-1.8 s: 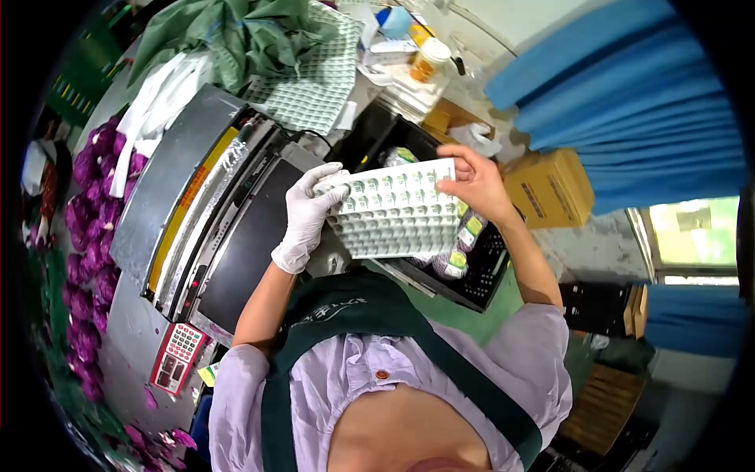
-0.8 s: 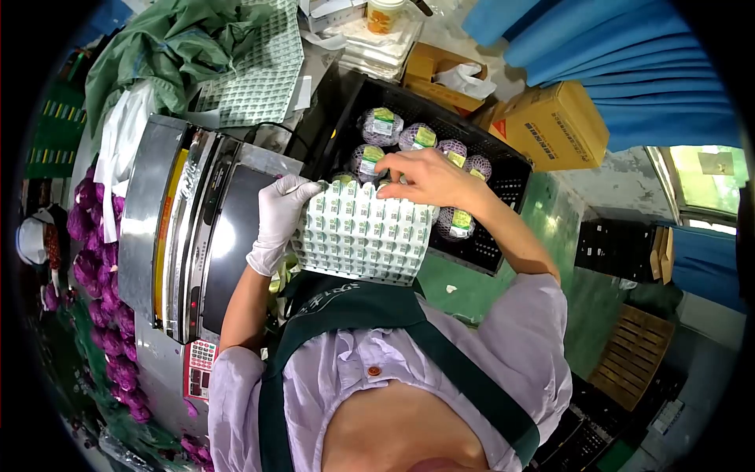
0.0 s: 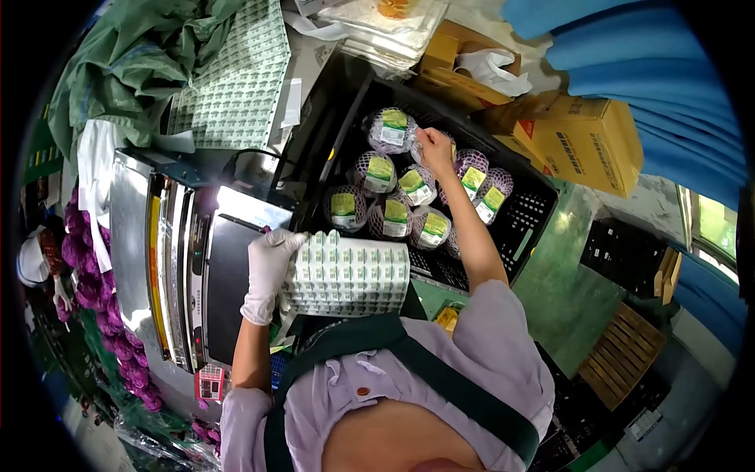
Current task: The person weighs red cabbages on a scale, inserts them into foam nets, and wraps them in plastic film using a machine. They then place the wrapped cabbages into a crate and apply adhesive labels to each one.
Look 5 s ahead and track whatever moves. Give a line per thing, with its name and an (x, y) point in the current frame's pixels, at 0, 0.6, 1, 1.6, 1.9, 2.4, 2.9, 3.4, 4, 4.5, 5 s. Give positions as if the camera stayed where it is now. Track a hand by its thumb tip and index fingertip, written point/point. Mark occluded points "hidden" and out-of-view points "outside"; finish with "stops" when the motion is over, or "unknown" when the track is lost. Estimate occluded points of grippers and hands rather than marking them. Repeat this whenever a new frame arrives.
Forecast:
white sheet of small green stickers: (346, 274) (360, 262) (371, 270) (381, 270) (385, 270) (389, 268) (394, 269) (391, 269) (386, 276) (371, 268) (376, 289)
left hand: (303, 237)/(300, 243) (320, 236)/(317, 239) (335, 242)/(330, 244) (349, 244)/(344, 243) (355, 240)/(349, 240) (362, 241)/(355, 240) (368, 243)/(361, 243) (363, 245)/(356, 245) (361, 258)/(361, 248) (348, 247)/(352, 243) (353, 251)/(352, 255)
right hand: (414, 132)/(415, 139) (451, 157)/(452, 157) (458, 160)/(463, 168) (461, 166)/(467, 176) (480, 189)/(482, 188) (484, 187)/(496, 190) (492, 205)/(502, 203) (478, 190)/(476, 187) (421, 184)/(420, 178) (405, 199)/(404, 194) (357, 250)/(366, 244)

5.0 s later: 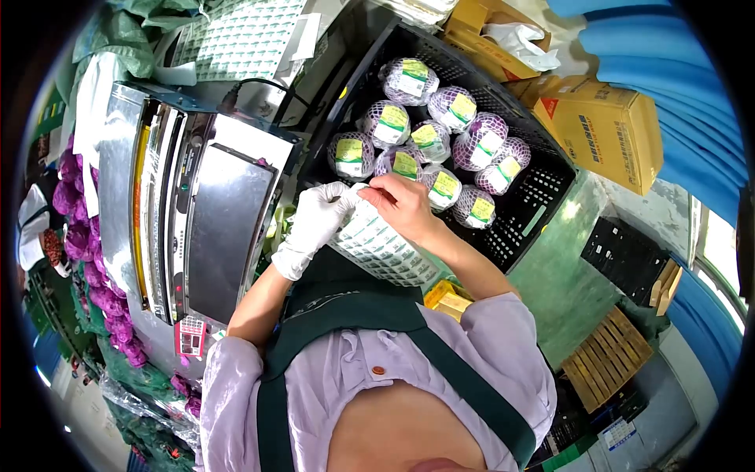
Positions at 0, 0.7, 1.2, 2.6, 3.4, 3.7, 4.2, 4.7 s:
white sheet of small green stickers: (377, 242) (359, 234) (350, 232) (359, 244) (363, 241) (371, 241) (377, 246) (385, 252)
left hand: (356, 196)/(354, 201) (329, 200)/(332, 195) (321, 210)/(324, 203) (330, 221)/(333, 215) (333, 218)/(338, 213) (341, 217)/(345, 212) (355, 218)/(359, 212) (357, 221)/(361, 217)
right hand: (361, 194)/(373, 188) (406, 127)/(404, 135) (404, 134)/(416, 144) (429, 180)/(440, 175) (454, 194)/(461, 188) (451, 195)/(460, 187) (403, 236)/(405, 231) (485, 217)/(487, 219)

